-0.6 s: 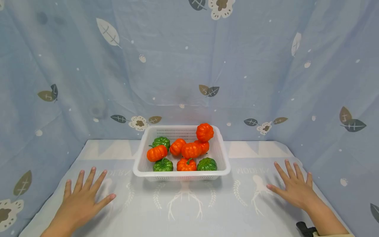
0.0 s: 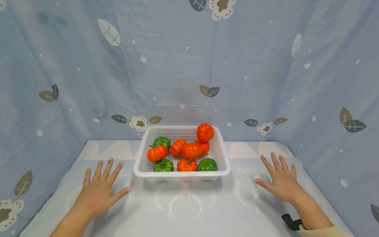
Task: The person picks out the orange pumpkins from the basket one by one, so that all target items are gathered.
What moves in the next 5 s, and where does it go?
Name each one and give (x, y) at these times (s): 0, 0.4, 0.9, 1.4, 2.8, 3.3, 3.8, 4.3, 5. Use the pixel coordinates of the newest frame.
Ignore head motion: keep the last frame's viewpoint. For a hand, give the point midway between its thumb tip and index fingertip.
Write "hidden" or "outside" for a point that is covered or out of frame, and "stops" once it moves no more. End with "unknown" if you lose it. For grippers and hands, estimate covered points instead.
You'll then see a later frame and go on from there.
small orange pumpkin: (205, 132) (205, 132) (205, 132) (205, 132) (204, 133) (207, 133) (218, 132) (237, 137) (239, 145)
left hand: (124, 175) (130, 165) (139, 161) stops
right hand: (257, 168) (243, 159) (225, 150) (213, 141) (202, 127) (205, 129) (218, 129) (237, 134) (238, 143)

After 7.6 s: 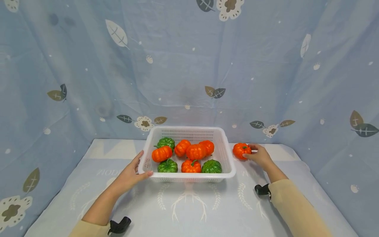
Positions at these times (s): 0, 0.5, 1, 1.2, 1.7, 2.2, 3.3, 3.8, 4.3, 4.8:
small orange pumpkin: (196, 152) (196, 152) (196, 152) (196, 152) (196, 152) (196, 152) (202, 144) (227, 139) (258, 144) (267, 156)
right hand: (244, 150) (246, 147) (235, 147) (225, 147) (205, 149) (197, 148) (203, 143) (229, 140) (261, 145) (268, 154)

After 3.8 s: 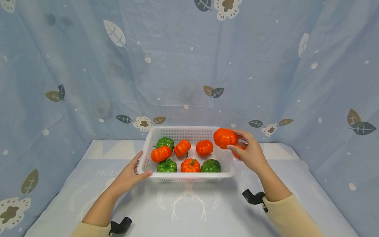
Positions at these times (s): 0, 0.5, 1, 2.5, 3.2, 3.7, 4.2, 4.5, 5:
small orange pumpkin: (226, 138) (257, 143) (266, 155) (263, 160) (268, 157) (271, 157) (267, 156) (263, 154) (259, 152)
right hand: (228, 139) (260, 144) (267, 153) (263, 156) (268, 153) (273, 156) (270, 154) (266, 153) (262, 152)

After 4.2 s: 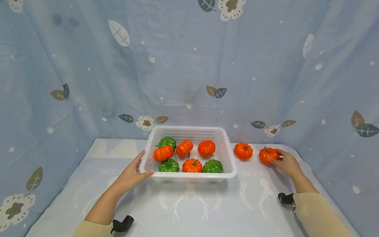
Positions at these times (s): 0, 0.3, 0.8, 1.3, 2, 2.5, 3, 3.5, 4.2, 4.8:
small orange pumpkin: (269, 157) (265, 155) (261, 153) stops
right hand: (272, 155) (268, 154) (265, 153) (264, 153) (265, 148) (245, 145) (215, 150) (196, 156) (189, 162) (190, 159)

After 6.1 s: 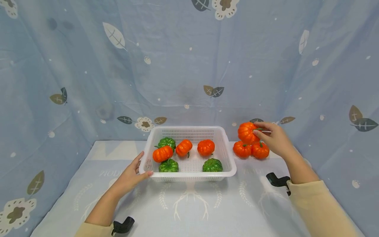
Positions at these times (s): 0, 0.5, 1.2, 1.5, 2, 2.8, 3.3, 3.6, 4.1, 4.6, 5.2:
small orange pumpkin: (248, 133) (272, 140) (280, 149) (278, 152) stops
right hand: (252, 129) (277, 135) (286, 146) (284, 149) (282, 150) (280, 148) (277, 142) (265, 137) (238, 129) (213, 128) (204, 138)

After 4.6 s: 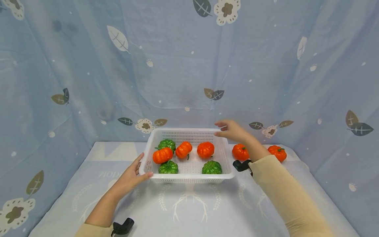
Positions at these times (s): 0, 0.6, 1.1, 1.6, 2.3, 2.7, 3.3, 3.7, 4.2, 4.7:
small orange pumpkin: (205, 150) (205, 150) (205, 151) (205, 151) (206, 143) (215, 140) (242, 145) (252, 157) (256, 167) (258, 168)
right hand: (213, 130) (204, 140) (203, 144) (203, 148) (204, 140) (214, 137) (240, 143) (250, 154) (253, 164) (253, 165)

